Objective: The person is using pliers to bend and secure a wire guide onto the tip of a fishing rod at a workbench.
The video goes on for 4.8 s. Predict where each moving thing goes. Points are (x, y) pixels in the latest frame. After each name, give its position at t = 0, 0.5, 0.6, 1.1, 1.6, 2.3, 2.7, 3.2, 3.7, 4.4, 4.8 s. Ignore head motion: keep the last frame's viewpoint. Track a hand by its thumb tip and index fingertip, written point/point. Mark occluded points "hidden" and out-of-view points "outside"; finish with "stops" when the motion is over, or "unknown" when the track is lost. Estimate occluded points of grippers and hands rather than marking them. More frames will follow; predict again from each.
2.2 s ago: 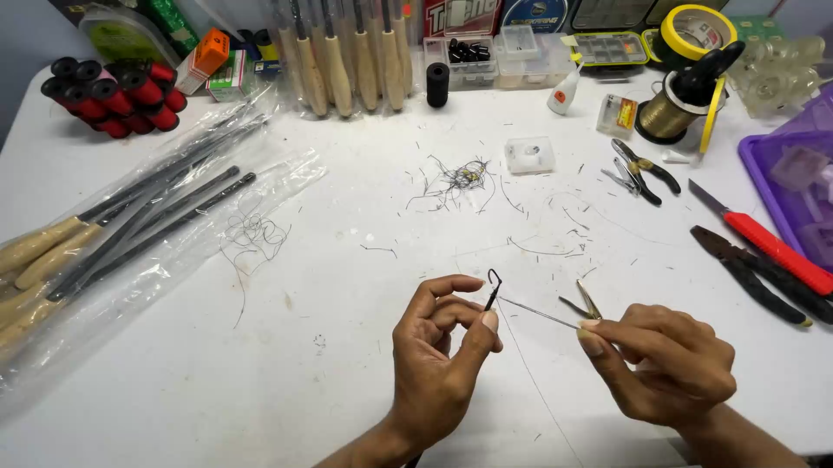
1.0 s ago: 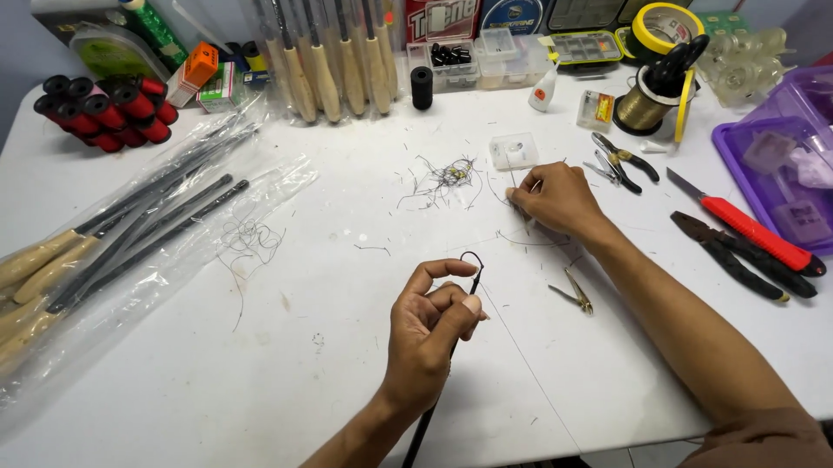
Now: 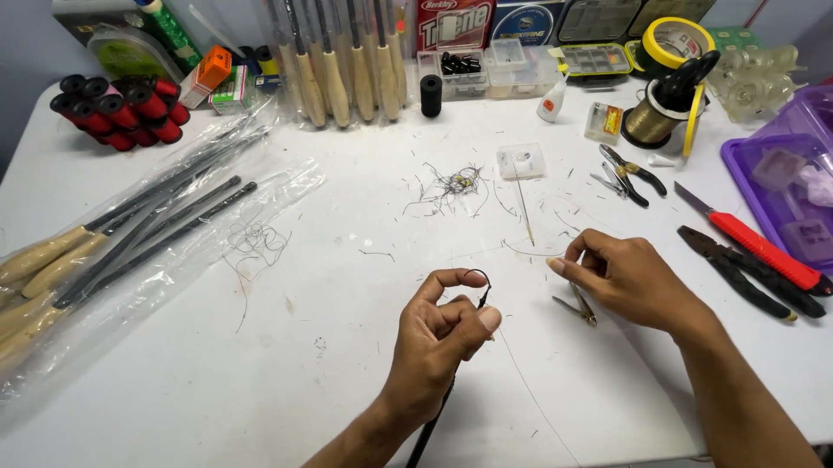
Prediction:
black rod with hook tip: (452, 377) (455, 368) (455, 367) (456, 366) (463, 363) (463, 363) (465, 362) (495, 312) (502, 314) stops
metal nail clipper: (582, 307) (582, 307) (582, 307) (577, 295) (560, 246) (527, 220) (554, 287) (558, 315) (545, 330) stops
left hand: (493, 314)/(484, 286) (487, 319)/(487, 287) (486, 318)/(495, 293) (486, 315)/(502, 287) (494, 313)/(502, 293) (494, 312)/(499, 294) (493, 303)/(498, 297) (510, 324)/(511, 323) (513, 333)/(510, 336) stops
right hand: (555, 267)/(575, 277) (560, 312)/(576, 294) (559, 310)/(573, 294) (565, 300)/(574, 298) (554, 272)/(562, 267) (505, 281)/(524, 228) (576, 284)/(555, 302) (563, 343)/(603, 309) (545, 361)/(585, 334) (543, 365)/(585, 341) (544, 360)/(580, 341)

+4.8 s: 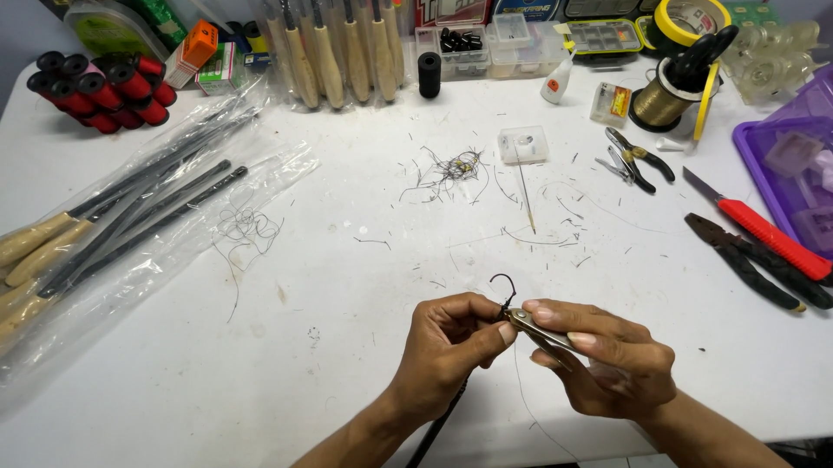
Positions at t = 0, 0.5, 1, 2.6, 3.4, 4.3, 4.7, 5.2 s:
black rod with hook tip: (502, 309) (503, 307) (502, 307) (494, 304) (468, 350) (489, 349) (521, 321) (546, 305)
metal nail clipper: (544, 331) (542, 329) (558, 302) (593, 293) stops
thin binding thread: (523, 396) (523, 397) (528, 397) (547, 394) (520, 315) (567, 374) (605, 333) (626, 314)
left hand: (513, 330)/(509, 333) (514, 329)/(511, 334) (514, 327)/(517, 328) (514, 322)/(518, 323) (470, 312)/(499, 292) (456, 294)/(505, 301) (491, 299)/(527, 323) (535, 336)/(543, 351)
right hand: (544, 356)/(583, 340) (543, 356)/(580, 339) (556, 331)/(597, 299) (634, 427)/(662, 431) (545, 327)/(538, 337) (538, 286)/(526, 283) (610, 201)/(599, 191) (661, 161)/(650, 153)

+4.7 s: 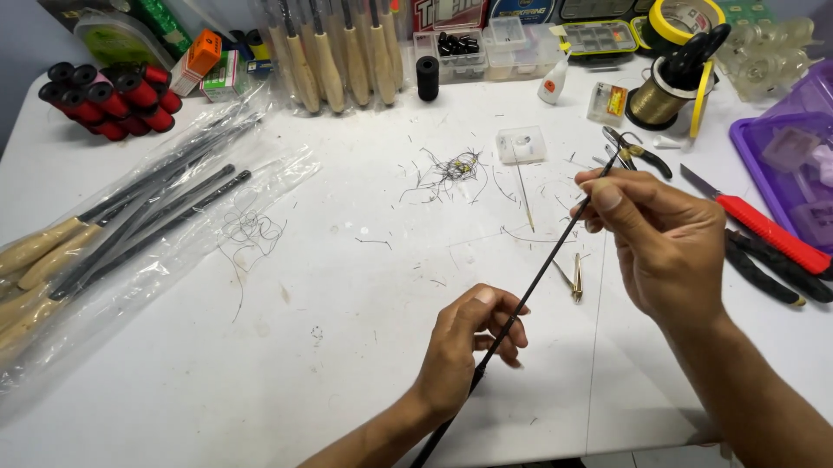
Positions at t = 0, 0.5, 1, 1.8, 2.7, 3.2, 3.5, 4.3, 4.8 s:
black rod with hook tip: (515, 315) (540, 299) (507, 302) (504, 318) (509, 314) stops
thin binding thread: (597, 325) (618, 306) (566, 366) (556, 354) (556, 360) (560, 366) (561, 366) (529, 308) (525, 304)
left hand: (486, 294)/(522, 317) (530, 329)/(538, 344) (514, 316)/(514, 291) (516, 322)/(521, 281) (516, 323)/(511, 275) (511, 320)/(513, 309) (509, 319)/(511, 308) (511, 317)/(511, 301) (509, 320)/(491, 284)
right hand: (600, 195)/(589, 186) (649, 156)/(638, 148) (536, 278)/(523, 274) (561, 256)/(548, 257) (560, 257)/(548, 260) (541, 289)/(529, 292) (540, 293)/(525, 294) (540, 318)/(544, 311) (530, 311)/(532, 313)

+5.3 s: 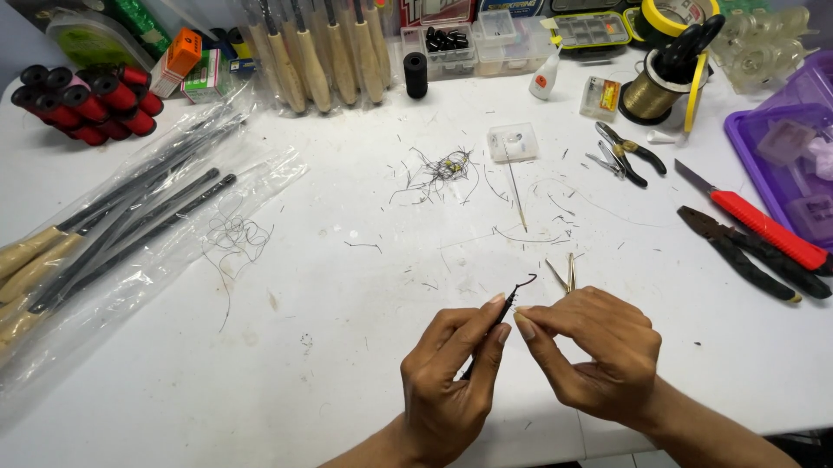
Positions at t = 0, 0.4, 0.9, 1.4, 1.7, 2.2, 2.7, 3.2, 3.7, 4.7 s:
black rod with hook tip: (501, 316) (499, 311) (503, 311) (514, 321) (513, 323) (517, 311) (511, 310) (507, 319) (511, 310) (509, 309)
thin binding thread: (517, 309) (578, 422) (554, 375) (559, 381) (557, 382) (558, 384) (557, 383) (550, 383) stops
left hand: (498, 329)/(497, 299) (499, 325)/(504, 292) (496, 325)/(510, 304) (507, 335)/(523, 316) (510, 338)/(509, 321) (509, 315)/(512, 319) (499, 313)/(502, 317) stops
right hand: (523, 316)/(525, 318) (518, 332)/(531, 253) (535, 316)/(507, 292) (529, 318)/(520, 300) (528, 316)/(520, 305) (526, 312)/(521, 300) (530, 313)/(527, 313) (538, 314)/(537, 314) (546, 314)/(546, 319) (540, 318)/(536, 318)

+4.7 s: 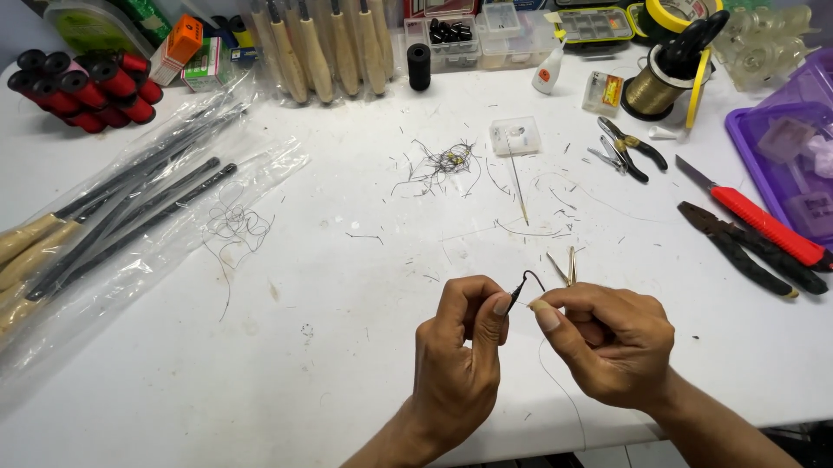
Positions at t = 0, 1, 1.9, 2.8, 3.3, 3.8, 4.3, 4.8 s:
black rod with hook tip: (513, 299) (517, 304) (522, 318) (524, 317) (499, 342) (525, 299) (498, 325) (488, 287)
thin binding thread: (549, 373) (552, 378) (553, 379) (552, 381) (551, 376) (551, 368) (548, 366) (518, 290)
left hand: (500, 302)/(502, 307) (502, 308)/(504, 312) (513, 313)/(512, 320) (516, 310)/(515, 318) (507, 326)/(494, 313) (517, 313)/(514, 299) (507, 316)/(504, 294) (484, 307)/(486, 280)
right hand: (544, 308)/(539, 308) (542, 316)/(535, 319) (540, 324)/(531, 329) (538, 322)/(531, 328) (536, 314)/(527, 314) (534, 311)/(528, 307) (542, 308)/(529, 309) (548, 295)/(545, 301)

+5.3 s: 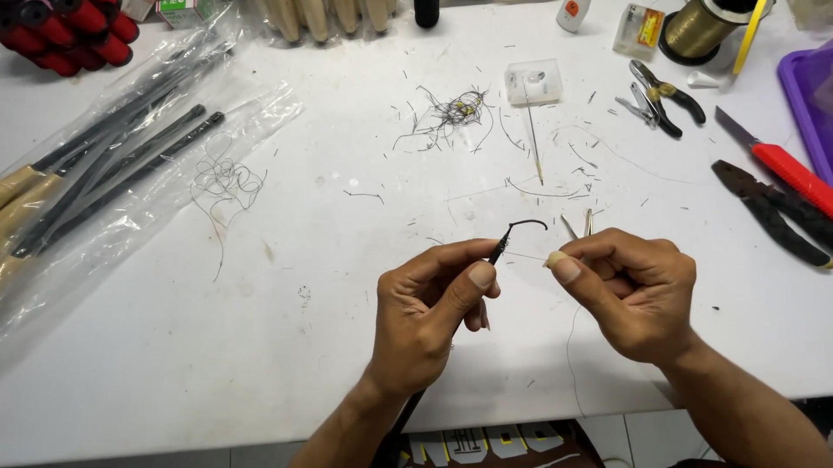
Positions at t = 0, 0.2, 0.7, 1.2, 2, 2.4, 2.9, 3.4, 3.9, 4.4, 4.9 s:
black rod with hook tip: (496, 255) (494, 253) (491, 263) (500, 256) (502, 254) (498, 259) (501, 256) (509, 256) (509, 249) (509, 241) (504, 240)
left hand: (485, 273)/(499, 249) (480, 269)/(497, 250) (498, 281)/(485, 265) (490, 271)/(509, 272) (485, 270)/(506, 250) (502, 282)/(488, 269) (498, 278)/(491, 271) (495, 270)/(518, 274) (507, 267)/(501, 263) (500, 253)/(515, 261) (505, 258)/(493, 256)

